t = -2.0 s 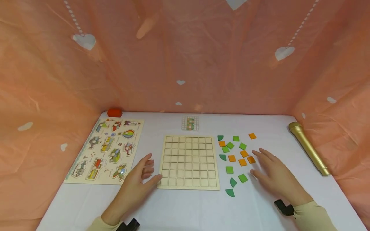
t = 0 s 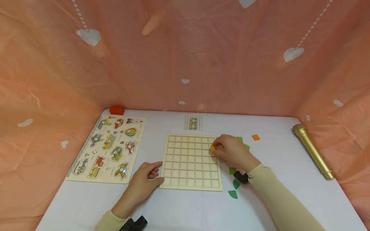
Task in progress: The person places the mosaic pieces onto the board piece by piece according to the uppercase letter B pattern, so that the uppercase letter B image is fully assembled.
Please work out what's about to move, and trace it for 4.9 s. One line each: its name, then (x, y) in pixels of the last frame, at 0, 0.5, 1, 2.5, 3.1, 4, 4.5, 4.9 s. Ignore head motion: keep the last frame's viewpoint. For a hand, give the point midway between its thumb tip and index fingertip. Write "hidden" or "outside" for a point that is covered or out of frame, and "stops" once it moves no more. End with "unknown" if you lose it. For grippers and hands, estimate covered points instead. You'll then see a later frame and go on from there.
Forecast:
orange square tile: (213, 148) (189, 144) (184, 145) stops
right hand: (210, 150) (187, 146) (181, 145) (237, 145) (258, 140) (250, 144) (244, 147) (244, 147)

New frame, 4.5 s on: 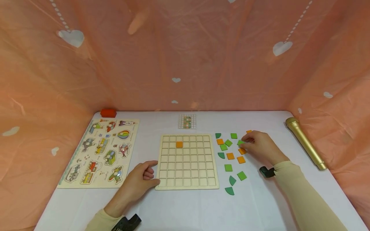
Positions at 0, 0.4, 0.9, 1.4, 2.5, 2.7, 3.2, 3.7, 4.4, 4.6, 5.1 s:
light green square tile: (241, 143) (241, 142) (218, 136) (188, 143) stops
right hand: (239, 144) (239, 144) (216, 138) (186, 144) (193, 144) (206, 145) (226, 156) (235, 167) (232, 172) (231, 172) (222, 162)

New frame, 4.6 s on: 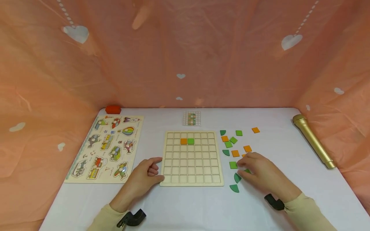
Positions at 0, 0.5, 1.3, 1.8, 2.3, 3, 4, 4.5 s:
dark green quarter-circle tile: (223, 132) (223, 132) (223, 132) (223, 132) (223, 132) (220, 130) (199, 140) (198, 140)
right hand: (236, 170) (227, 159) (241, 163) (243, 159) (225, 139) (218, 132) (195, 141) (195, 142)

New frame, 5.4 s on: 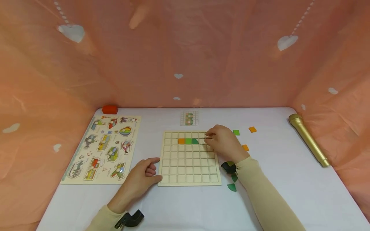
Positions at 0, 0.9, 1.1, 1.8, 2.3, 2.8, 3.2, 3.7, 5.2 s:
orange square tile: (246, 148) (246, 148) (246, 148) (245, 147) (241, 144) (218, 142) (202, 144) (196, 147) (195, 147)
right hand: (203, 139) (238, 145) (241, 146) (243, 148) (240, 145) (216, 143) (201, 144) (195, 147) (201, 143)

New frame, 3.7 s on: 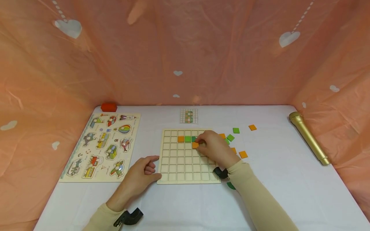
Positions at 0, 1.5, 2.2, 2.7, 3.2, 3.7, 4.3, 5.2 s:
dark green quarter-circle tile: (223, 150) (223, 150) (223, 150) (223, 149) (224, 148) (218, 149) (196, 152) (195, 152)
right hand: (194, 145) (201, 141) (223, 137) (224, 150) (222, 150) (215, 151) (193, 153) (193, 152)

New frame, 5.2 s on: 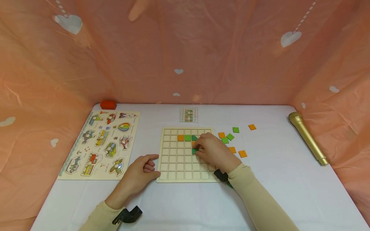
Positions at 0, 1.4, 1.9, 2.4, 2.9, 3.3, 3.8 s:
light green square tile: hidden hidden (235, 129) (236, 130) (217, 133) (194, 143) (188, 150)
right hand: (193, 151) (219, 135) (234, 131) (235, 131) (215, 135) (192, 144) (186, 152)

